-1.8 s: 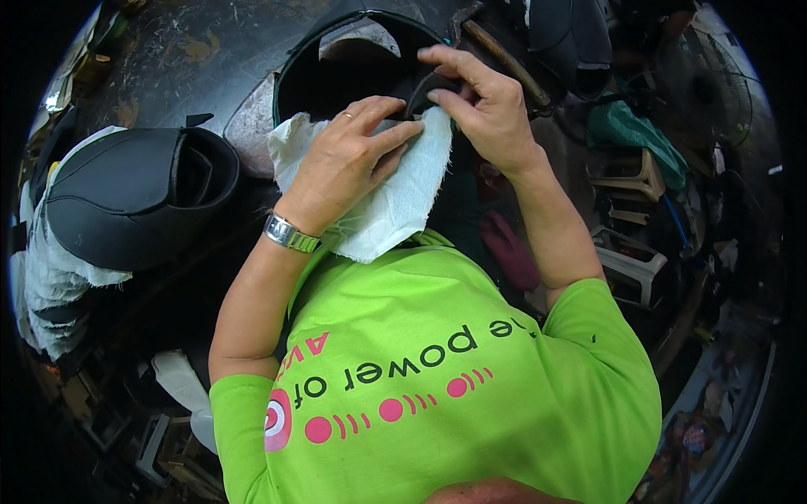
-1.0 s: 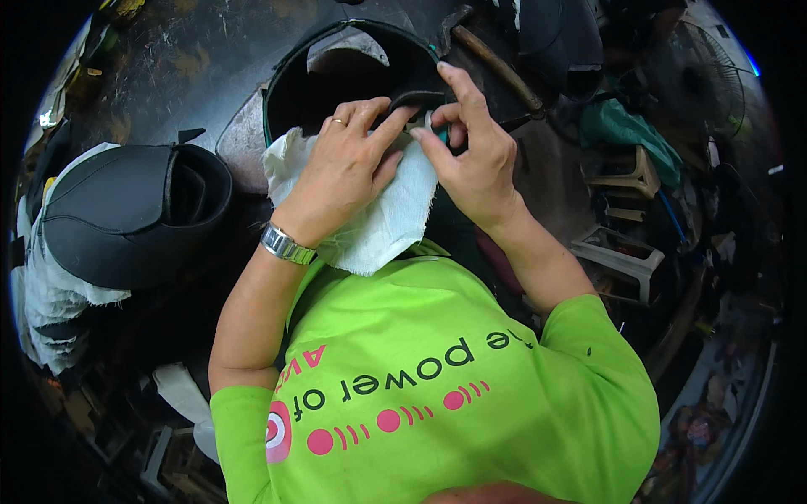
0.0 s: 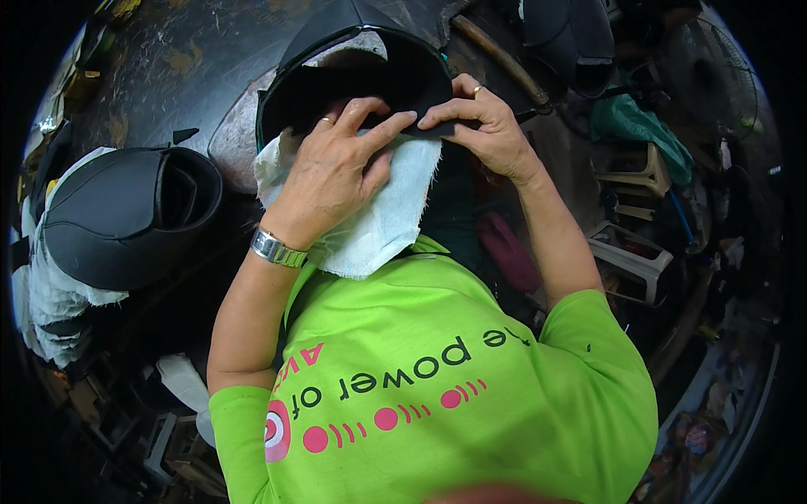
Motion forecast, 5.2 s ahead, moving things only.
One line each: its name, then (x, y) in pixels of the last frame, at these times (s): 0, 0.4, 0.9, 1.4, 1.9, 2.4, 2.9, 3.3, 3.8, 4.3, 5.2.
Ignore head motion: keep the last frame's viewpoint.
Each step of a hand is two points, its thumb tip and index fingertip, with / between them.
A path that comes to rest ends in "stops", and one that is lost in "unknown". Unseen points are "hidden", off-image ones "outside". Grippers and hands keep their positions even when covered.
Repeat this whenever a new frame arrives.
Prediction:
black shoe upper with white lining: (357, 126) (355, 125) (376, 81) (376, 92) (368, 82) (364, 92) (361, 95) (368, 97) (364, 95) (358, 98) (358, 101)
orange and black scissors: hidden hidden outside outside outside outside outside outside outside outside (429, 189)
left hand: (384, 157)/(408, 116) (384, 162)/(416, 129) (338, 150)/(331, 127) (354, 166)/(344, 138) (349, 170)/(351, 149) (335, 139)/(328, 119) (336, 126)/(322, 118) (346, 144)/(345, 130) (335, 152)/(340, 128) (335, 158)/(345, 120) (325, 141)/(320, 123)
right hand: (442, 137)/(423, 125) (439, 126)/(452, 84) (378, 125)/(334, 61) (371, 161)/(365, 99) (375, 145)/(372, 83) (379, 149)/(374, 85) (385, 142)/(377, 76) (392, 121)/(396, 55) (449, 8)/outside outside (456, 204)/(442, 210)

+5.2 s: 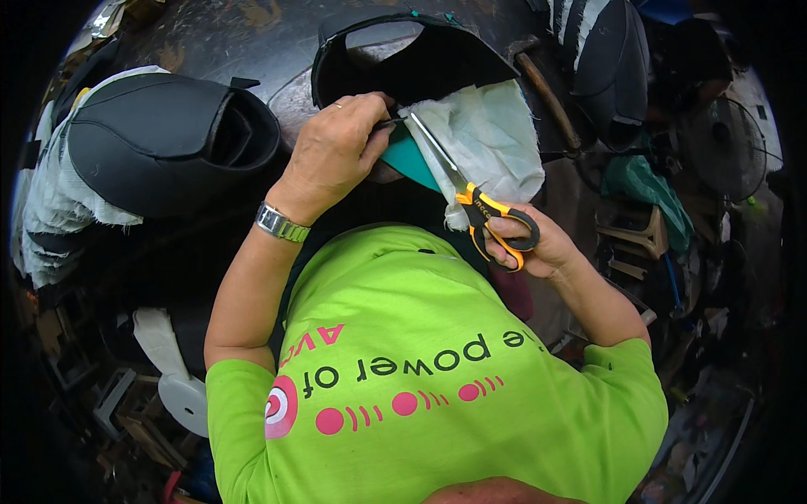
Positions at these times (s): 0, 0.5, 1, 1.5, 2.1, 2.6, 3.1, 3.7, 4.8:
black shoe upper with white lining: (422, 103) (422, 99) (414, 99) (418, 101) (417, 101) (420, 86) (421, 75) (417, 86) (407, 91)
orange and black scissors: (469, 198) (464, 202) (466, 194) (472, 191) (462, 196) (525, 15) (479, 15) stops
left hand: (382, 130)/(383, 113) (381, 132)/(382, 116) (376, 147)/(381, 133) (378, 144)/(378, 131) (376, 138)/(373, 125) (376, 101)/(366, 89) (381, 90)/(368, 79) (376, 87)/(360, 85) (357, 139)/(353, 125)
right hand: (488, 217)/(471, 221) (496, 217)/(475, 233) (485, 216)/(484, 223) (506, 198)/(495, 218) (482, 210)/(479, 224) (540, 40)/(547, 39) (439, 113)/(447, 91) (393, 154)/(379, 127) (394, 121)/(386, 112)

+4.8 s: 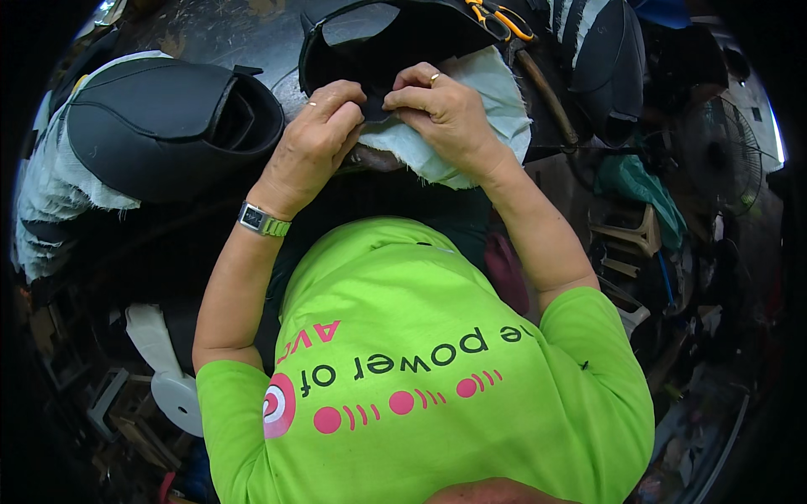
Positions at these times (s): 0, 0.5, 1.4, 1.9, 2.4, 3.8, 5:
black shoe upper with white lining: (410, 82) (423, 77) (429, 90) (406, 101) (406, 97) (421, 95) (411, 111)
wooden-handled hammer: (545, 91) (545, 91) (530, 74) (444, 113) (434, 62) (401, 137) (487, 95)
left hand: (359, 129)/(356, 114) (407, 83)/(423, 62) (347, 15)/outside (335, 25)/outside (334, 27)/outside (330, 38)/outside (371, 28)/(359, 27)
right hand: (395, 111)/(388, 103) (432, 107)/(429, 89) (528, 84)/(538, 70) (441, 125)/(422, 85) (428, 83)/(419, 40) (395, 159)/(389, 111) (478, 118)/(481, 75)

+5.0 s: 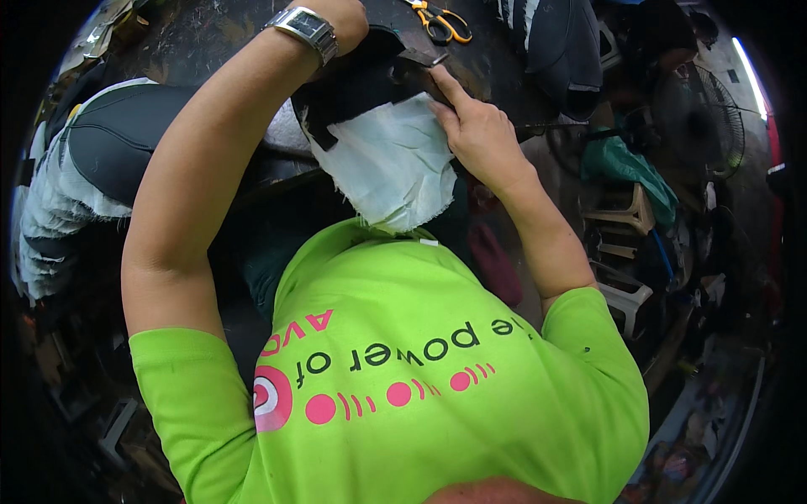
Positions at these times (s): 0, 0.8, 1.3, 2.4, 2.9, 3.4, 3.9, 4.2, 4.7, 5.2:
black shoe upper with white lining: (378, 113) (371, 104) (366, 103) (367, 82) (376, 77) (367, 68) (524, 40) (591, 78) (579, 61) (579, 61)
wooden-handled hammer: (441, 86) (390, 53) (409, 95) (515, 91) (522, 105) stops
left hand: (332, 42)/(323, 42) (309, 23)/(319, 22) (295, 33)/(326, 16) outside (405, 166)/(440, 146) (348, 203)/(361, 187) (336, 179)/(357, 167) (371, 195)/(393, 184) (372, 227)/(388, 214) unknown
right hand: (438, 110)/(436, 69) (386, 76)/(379, 38) (399, 115)/(396, 73) (511, 98)/(521, 73) (471, 76)/(437, 65) (410, 137)/(423, 90) (511, 137)/(534, 125) (564, 146)/(576, 134) (544, 111)/(582, 92) (620, 98)/(650, 86)

